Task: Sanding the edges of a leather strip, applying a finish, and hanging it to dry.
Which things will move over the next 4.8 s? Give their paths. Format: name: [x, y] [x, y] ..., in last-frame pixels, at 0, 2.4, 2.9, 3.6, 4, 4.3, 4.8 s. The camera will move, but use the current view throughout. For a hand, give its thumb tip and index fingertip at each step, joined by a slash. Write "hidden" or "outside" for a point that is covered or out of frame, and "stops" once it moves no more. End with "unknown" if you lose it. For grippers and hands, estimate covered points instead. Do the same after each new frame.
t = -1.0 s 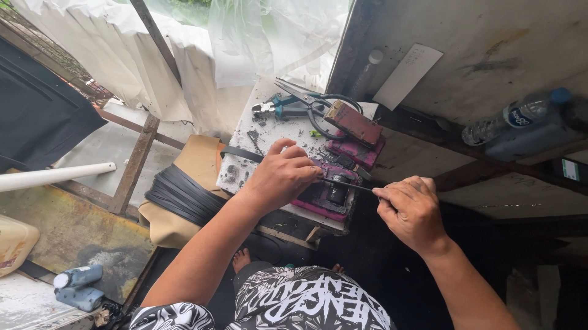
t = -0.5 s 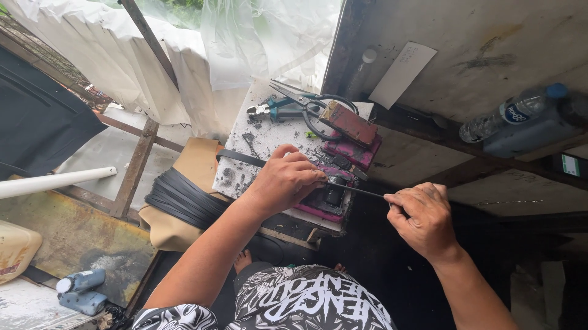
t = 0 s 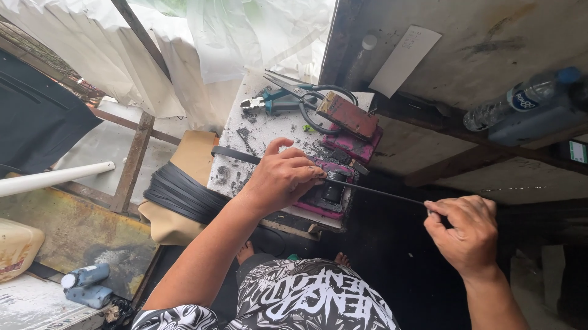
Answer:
black leather strip: [386, 193] [413, 202] [387, 211] [407, 221] [406, 214] [386, 203] [322, 179]
left hand: [322, 179]/[321, 175] [333, 186]/[331, 182] [361, 202]/[360, 199] [395, 209]/[384, 211] [402, 204]/[387, 208] [355, 185]/[353, 180] [270, 166]/[271, 160]
right hand: [436, 206]/[429, 207] [568, 277]/[567, 271] [446, 275]/[438, 269] [445, 235]/[444, 231] [428, 217]/[415, 202] [404, 212]/[396, 200] [359, 190]/[349, 186]

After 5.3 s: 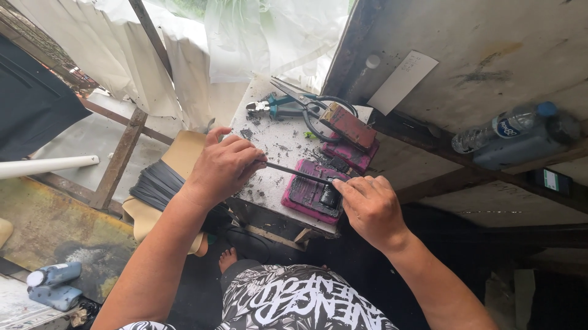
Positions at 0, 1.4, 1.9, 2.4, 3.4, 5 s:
black leather strip: [308, 177] [389, 208] [428, 222] [471, 239] [500, 260] outside
left hand: [262, 162]/[261, 159] [319, 182]/[317, 182] [319, 182]/[316, 183] [321, 182]/[319, 185] [333, 187]/[327, 190] [433, 253]/[419, 260]
right hand: [344, 189]/[335, 186] [426, 221]/[418, 218] [469, 239]/[462, 236] [522, 265]/[515, 257] [553, 294]/[549, 286] unknown

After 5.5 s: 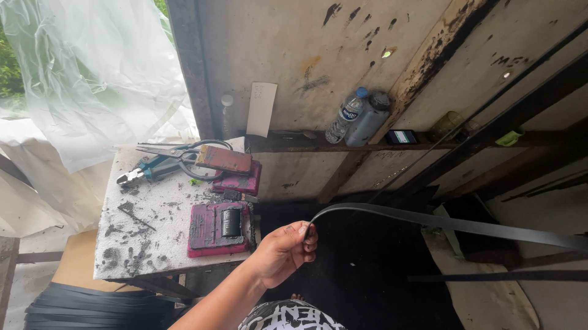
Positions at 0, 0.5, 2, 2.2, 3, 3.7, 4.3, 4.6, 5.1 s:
black leather strip: [524, 235] [515, 230] [342, 135] [284, 153] [184, 218] [181, 224] [263, 217] [299, 217] [349, 217]
left hand: [307, 229]/[307, 238] [289, 226]/[292, 233] unknown

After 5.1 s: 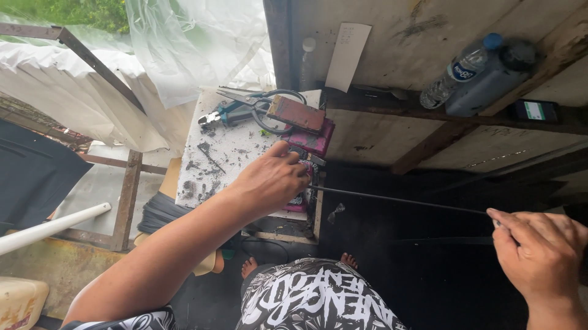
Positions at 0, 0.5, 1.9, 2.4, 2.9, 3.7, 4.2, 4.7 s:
black leather strip: [432, 205] [545, 243] outside outside outside outside outside hidden
left hand: [300, 185]/[296, 186] [370, 213]/[372, 212] [408, 249]/[406, 252] unknown
right hand: [505, 212]/[492, 214] outside outside outside outside outside outside unknown

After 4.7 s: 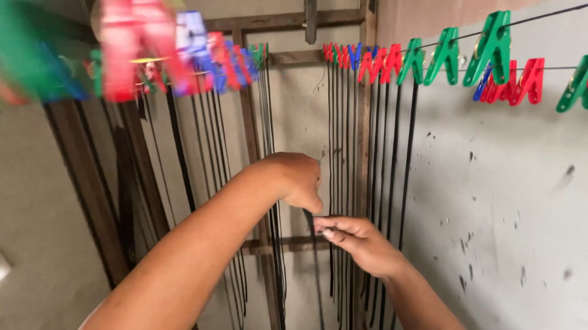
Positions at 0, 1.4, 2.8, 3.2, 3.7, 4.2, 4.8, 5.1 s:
black leather strip: [316, 261] [407, 207] [431, 184] [429, 183] [429, 182] [433, 183] [423, 194] [423, 194]
blue clothespin: [481, 84] [481, 84] [452, 79] [454, 79] [457, 79] [439, 73] stops
left hand: [315, 211]/[306, 202] [449, 82]/[484, 45] [452, 51]/[461, 36] [449, 55]/[453, 45] [457, 56]/[456, 51] [444, 58]/[441, 35] [420, 43]/[416, 51] [432, 61]/[428, 53]
right hand: [327, 236]/[315, 223] [406, 167]/[405, 161] [427, 127]/[429, 118] [425, 118]/[426, 110] [431, 115]/[428, 106] [438, 140]/[425, 134] [439, 186]/[413, 189] [438, 203]/[413, 202]

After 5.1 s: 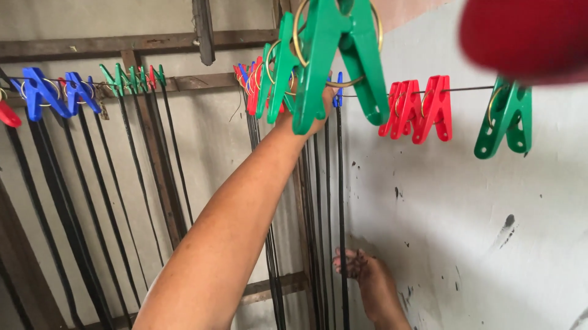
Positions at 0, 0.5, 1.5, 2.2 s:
left hand: [334, 85]/[330, 76] [327, 79]/[329, 80] [295, 72]/[319, 64] [321, 90]/[321, 71]
right hand: [366, 251]/[339, 252] [373, 271]/[344, 271] [367, 309]/[340, 312] [371, 279]/[354, 275]

